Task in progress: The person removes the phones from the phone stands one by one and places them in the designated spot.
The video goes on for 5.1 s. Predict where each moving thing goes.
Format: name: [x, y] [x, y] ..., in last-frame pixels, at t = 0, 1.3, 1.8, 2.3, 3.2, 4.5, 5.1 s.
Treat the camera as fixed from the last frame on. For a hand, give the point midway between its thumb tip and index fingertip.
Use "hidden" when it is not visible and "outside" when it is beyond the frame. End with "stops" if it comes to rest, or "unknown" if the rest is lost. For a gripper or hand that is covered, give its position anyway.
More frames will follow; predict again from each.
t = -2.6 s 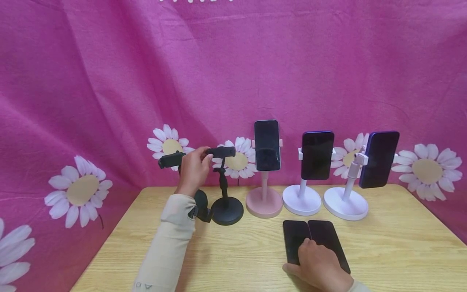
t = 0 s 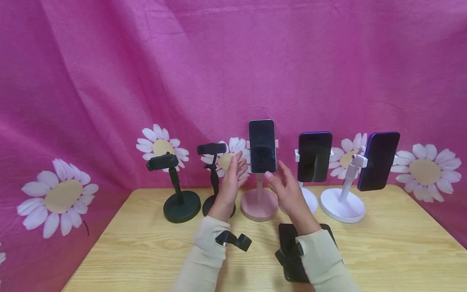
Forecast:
pink phone stand: [260, 185] [257, 188] [255, 194] [253, 203] [249, 223] [249, 235] [248, 234]
phone with light blue edges: [263, 146] [260, 148] [258, 153] [255, 161] [252, 180] [251, 189] [251, 188]
left hand: [242, 154] [244, 155] [242, 156] [241, 161] [244, 184] [239, 189] [237, 189]
right hand: [273, 166] [266, 166] [266, 172] [266, 178] [263, 199] [249, 205] [247, 199]

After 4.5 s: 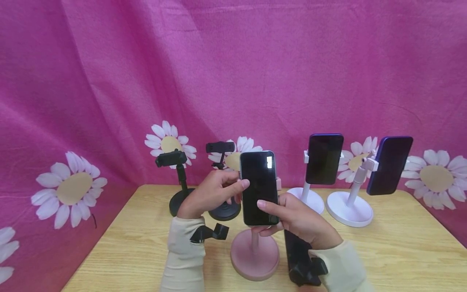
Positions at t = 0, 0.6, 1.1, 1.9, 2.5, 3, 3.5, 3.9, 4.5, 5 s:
pink phone stand: [255, 234] [255, 234] [255, 234] [256, 232] [256, 232] [256, 233] [256, 232] [255, 227] [261, 210] [263, 194]
phone with light blue edges: [259, 188] [259, 188] [260, 188] [263, 186] [262, 187] [257, 190] [248, 196] [257, 193] [275, 205] [287, 203]
left hand: [247, 188] [245, 188] [242, 188] [243, 186] [249, 183] [251, 180] [246, 182] [246, 180] [254, 167] [257, 158]
right hand: [257, 204] [255, 199] [256, 197] [260, 193] [259, 194] [254, 199] [248, 207] [256, 203] [273, 216] [282, 210]

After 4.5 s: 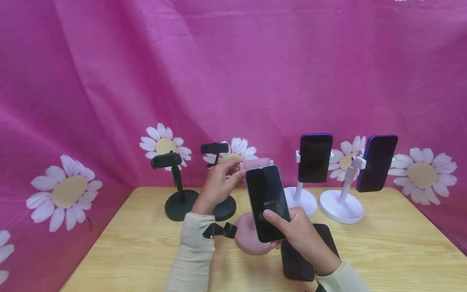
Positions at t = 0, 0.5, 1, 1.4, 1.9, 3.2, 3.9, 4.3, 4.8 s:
pink phone stand: [255, 208] [257, 193] [259, 183] stops
phone with light blue edges: [269, 203] [280, 201] [269, 229] [262, 248] [260, 248] [272, 250] stops
left hand: [248, 167] [251, 158] [252, 150] [252, 148] [251, 148] [250, 152] [257, 156] [283, 156] [295, 152]
right hand: [266, 215] [276, 209] [268, 232] [262, 251] [259, 250] [271, 254] [296, 198] [325, 164] [322, 156]

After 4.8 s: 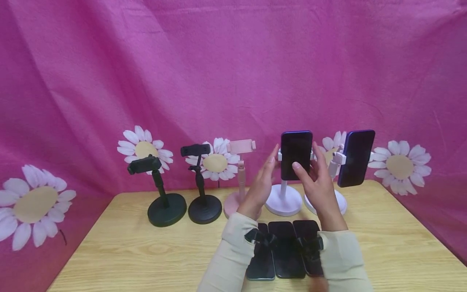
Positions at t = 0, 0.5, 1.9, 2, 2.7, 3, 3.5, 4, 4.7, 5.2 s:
white phone stand: [284, 185] [283, 185] [280, 202] [276, 206] [219, 241] [208, 244] stops
phone with blue-purple edges: [296, 156] [293, 156] [283, 158] [279, 161] [218, 201] [206, 212] [207, 220] stops
left hand: [277, 151] [276, 151] [261, 148] [259, 152] [206, 195] [192, 211] [193, 220] stops
right hand: [304, 153] [301, 153] [300, 156] [296, 159] [235, 198] [222, 210] [220, 218] [222, 215] [208, 222] [199, 222]

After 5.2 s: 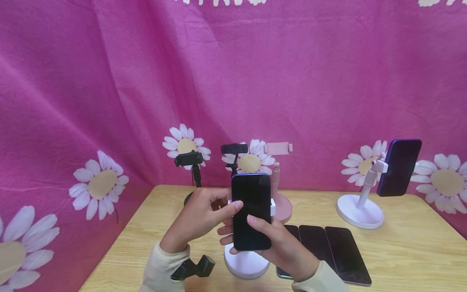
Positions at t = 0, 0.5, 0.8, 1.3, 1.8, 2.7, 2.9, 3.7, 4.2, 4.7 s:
white phone stand: [248, 237] [248, 237] [248, 236] [248, 238] [248, 238] [249, 238] [249, 238] [249, 232] [247, 232] [246, 228]
phone with blue-purple edges: [252, 212] [251, 212] [251, 213] [252, 215] [252, 216] [253, 220] [251, 219] [234, 236] [272, 215] [333, 214]
left hand: [238, 207] [237, 211] [241, 209] [227, 213] [228, 211] [242, 208] [243, 208] [244, 210] [241, 208] [238, 208]
right hand: [242, 213] [239, 217] [240, 216] [240, 215] [241, 217] [241, 222] [241, 223] [227, 244] [261, 209] [326, 206]

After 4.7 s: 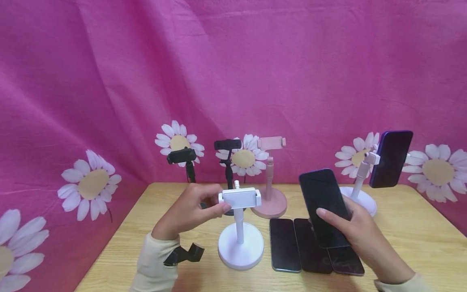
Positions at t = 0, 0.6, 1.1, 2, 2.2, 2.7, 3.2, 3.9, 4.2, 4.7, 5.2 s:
white phone stand: [239, 224] [240, 224] [240, 224] [244, 218] [255, 207] [307, 184] [320, 177] [311, 178] stops
phone with blue-purple edges: [325, 208] [376, 245] hidden hidden [372, 252] stops
left hand: [231, 204] [230, 205] [231, 204] [238, 192] [249, 181] [303, 158] [321, 151] [311, 147] [309, 147] [369, 154] [374, 149]
right hand: [319, 200] [371, 236] unknown

